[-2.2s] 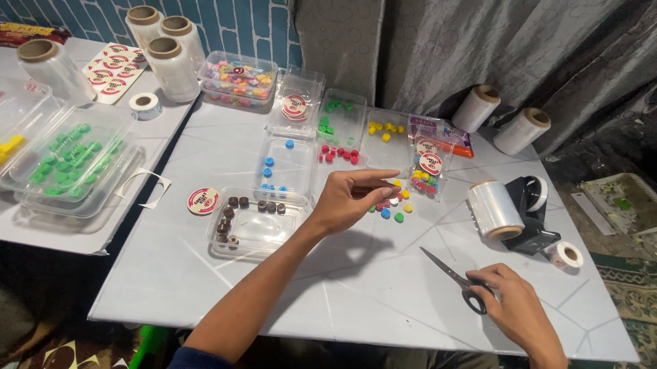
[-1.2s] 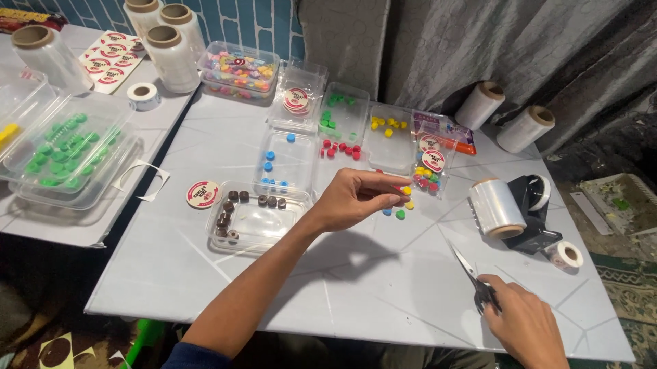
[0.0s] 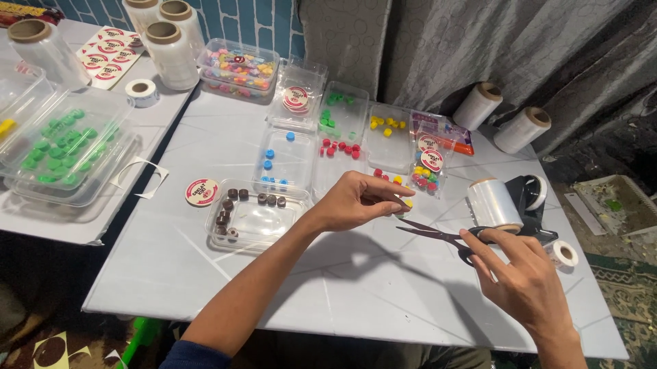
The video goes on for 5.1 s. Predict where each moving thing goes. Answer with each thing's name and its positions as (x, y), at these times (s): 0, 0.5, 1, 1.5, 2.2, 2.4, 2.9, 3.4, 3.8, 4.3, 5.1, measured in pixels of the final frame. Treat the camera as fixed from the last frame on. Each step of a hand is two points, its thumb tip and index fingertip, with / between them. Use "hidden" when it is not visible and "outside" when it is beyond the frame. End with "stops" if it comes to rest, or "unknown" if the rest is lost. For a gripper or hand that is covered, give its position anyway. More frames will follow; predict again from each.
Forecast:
black-handled scissors: (452, 239) (435, 237) (432, 243) (419, 266) stops
small piece of clear plastic film: (403, 208) (400, 207) (396, 201) (400, 192) (391, 206) (394, 206) (401, 196) (400, 199) (411, 208) (420, 206) (389, 174)
left hand: (398, 208)/(413, 195) (399, 208)/(413, 196) (391, 199)/(405, 193) (395, 194)/(405, 182) (394, 198)/(407, 184) (395, 198)/(406, 183) (398, 197)/(406, 181) (387, 171)/(402, 163) (412, 230)/(426, 182) (416, 233)/(421, 209) (383, 189)/(389, 166)
right hand: (479, 253)/(463, 234) (463, 249)/(450, 232) (485, 253)/(445, 239) (449, 279)/(431, 266) (388, 216)/(387, 217) (389, 219)/(390, 219) (402, 206)/(418, 195) (405, 223)/(416, 215) (414, 214)/(414, 199) (413, 210)/(416, 196) (406, 148)/(412, 129)

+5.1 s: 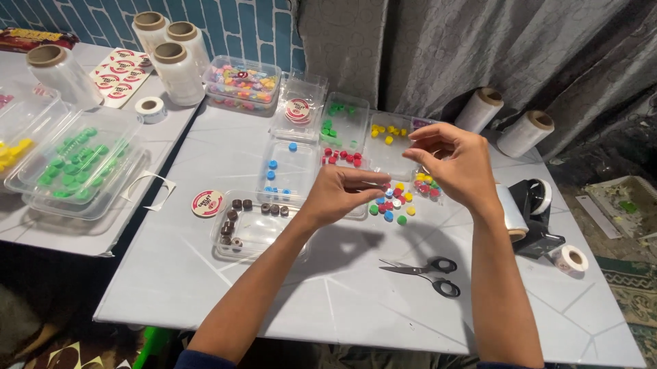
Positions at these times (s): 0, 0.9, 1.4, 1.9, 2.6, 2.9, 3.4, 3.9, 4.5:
small piece of clear plastic film: (388, 182) (352, 163) (347, 155) (352, 160) (377, 182) (376, 180) (375, 178) (384, 180) (384, 184)
small red candy: hidden hidden hidden (372, 178) (379, 182) (378, 181) (377, 178) (383, 182) (384, 183)
left hand: (383, 197)/(388, 174) (351, 170)/(355, 150) (346, 162)/(347, 140) (352, 167)/(353, 144) (381, 192)/(386, 166) (384, 189)/(388, 163) (383, 193)/(381, 151) (388, 190)/(384, 153) (384, 193)/(380, 162)
right hand: (404, 156)/(409, 137) (360, 173)/(357, 167) (318, 162)/(320, 155) (370, 185)/(372, 171) (378, 185)/(382, 175) (379, 184)/(384, 173) (380, 182)/(394, 170) (384, 184)/(394, 166) (385, 184)/(385, 178)

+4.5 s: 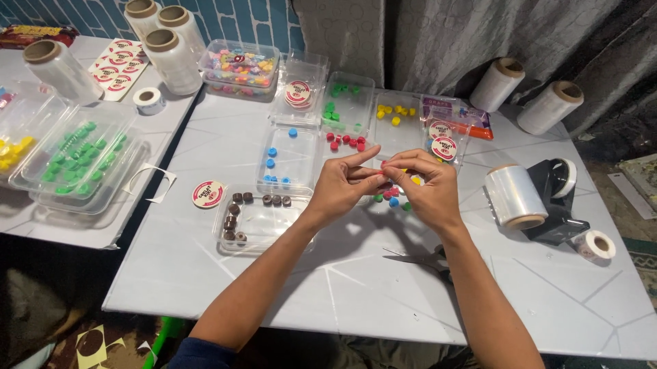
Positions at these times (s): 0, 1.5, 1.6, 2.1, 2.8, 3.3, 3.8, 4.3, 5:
small red candy: (384, 169) (378, 168) (379, 169) (373, 170) (369, 166) (373, 170) (377, 167) (381, 171) (382, 169)
left hand: (384, 180)/(380, 146) (374, 166)/(377, 158) (376, 167)/(378, 159) (369, 162)/(374, 159) (370, 161)/(371, 149) (373, 166)/(374, 155) (378, 166)/(380, 162) (385, 177)/(383, 162) (384, 179)/(387, 154)
right hand: (385, 171)/(384, 164) (382, 182)/(372, 173) (381, 186)/(373, 177) (377, 187)/(374, 167) (375, 189)/(368, 165) (375, 180)/(365, 180) (377, 171)/(380, 169) stops

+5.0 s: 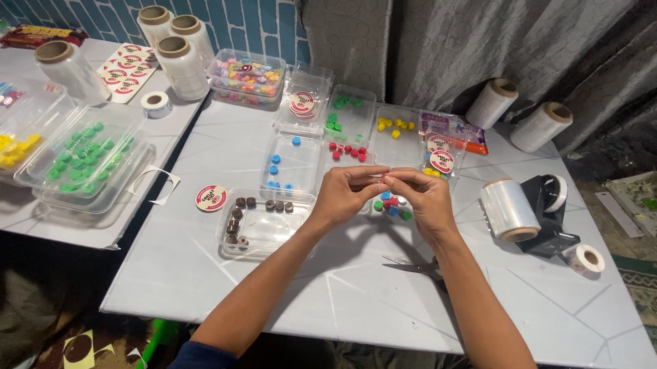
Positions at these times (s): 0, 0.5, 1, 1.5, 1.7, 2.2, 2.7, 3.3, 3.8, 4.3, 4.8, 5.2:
left hand: (388, 188)/(390, 165) (384, 181)/(381, 169) (385, 179)/(384, 168) (381, 190)/(383, 181) (383, 187)/(383, 179) (384, 179)/(381, 172) (376, 168)/(375, 163) (384, 175)/(382, 166) (388, 178)/(386, 162) (381, 173)/(381, 165) (385, 179)/(385, 168) (388, 182)/(388, 171)
right hand: (381, 180)/(384, 174) (393, 176)/(382, 175) (391, 183)/(387, 178) (390, 181)/(390, 182) (390, 177)/(391, 179) (381, 178)/(381, 178) (376, 191)/(375, 172) (391, 176)/(403, 155) (387, 175)/(404, 151) (385, 183)/(382, 167) (392, 180)/(381, 181) (393, 179)/(391, 174)

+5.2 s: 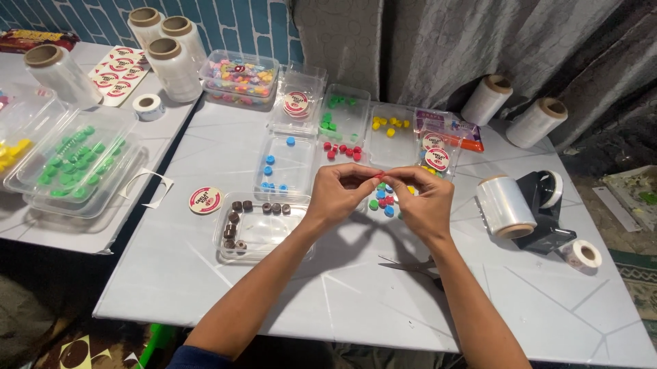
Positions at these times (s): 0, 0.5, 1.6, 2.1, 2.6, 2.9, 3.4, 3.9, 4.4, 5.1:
small red candy: (381, 176) (381, 176) (368, 163) (375, 172) (376, 172) (373, 173) (374, 172) (370, 167) (379, 173) (385, 182)
left hand: (381, 182)/(381, 170) (382, 183)/(376, 178) (370, 164)/(368, 156) (379, 177)/(374, 165) (378, 178)/(376, 170) (378, 180)/(373, 171) (378, 178)/(374, 170) (370, 165)/(368, 160) (382, 178)/(380, 170) (384, 187)/(382, 174)
right hand: (386, 178)/(385, 173) (380, 175)/(392, 170) (379, 191)/(409, 149) (378, 174)/(394, 154) (377, 177)/(388, 161) (374, 179)/(383, 162) (376, 181)/(379, 163) (367, 184)/(404, 146) (380, 178)/(395, 151) (451, 164)/(455, 158)

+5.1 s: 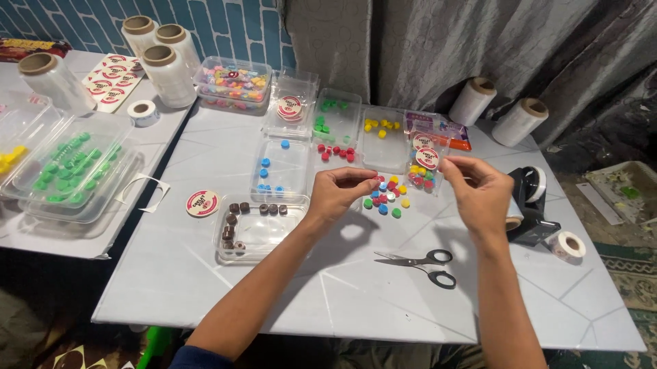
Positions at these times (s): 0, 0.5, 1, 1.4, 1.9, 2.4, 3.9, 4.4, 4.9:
small red candy: (379, 179) (388, 190) (393, 198) (394, 198) (393, 197) (393, 198) (396, 204) stops
left hand: (378, 184)/(375, 172) (391, 196)/(390, 188) (395, 204)/(395, 192) (397, 204)/(395, 192) (395, 203)/(395, 191) (394, 205)/(394, 192) (398, 211)/(397, 197) (399, 207)/(396, 198) (398, 200)/(395, 194)
right hand: (441, 161)/(444, 155) (557, 216)/(552, 220) (546, 213)/(547, 216) (552, 215)/(549, 211) (553, 230)/(568, 215) (540, 235)/(561, 227) (394, 207)/(415, 195) (392, 210)/(413, 199) (404, 206)/(399, 202)

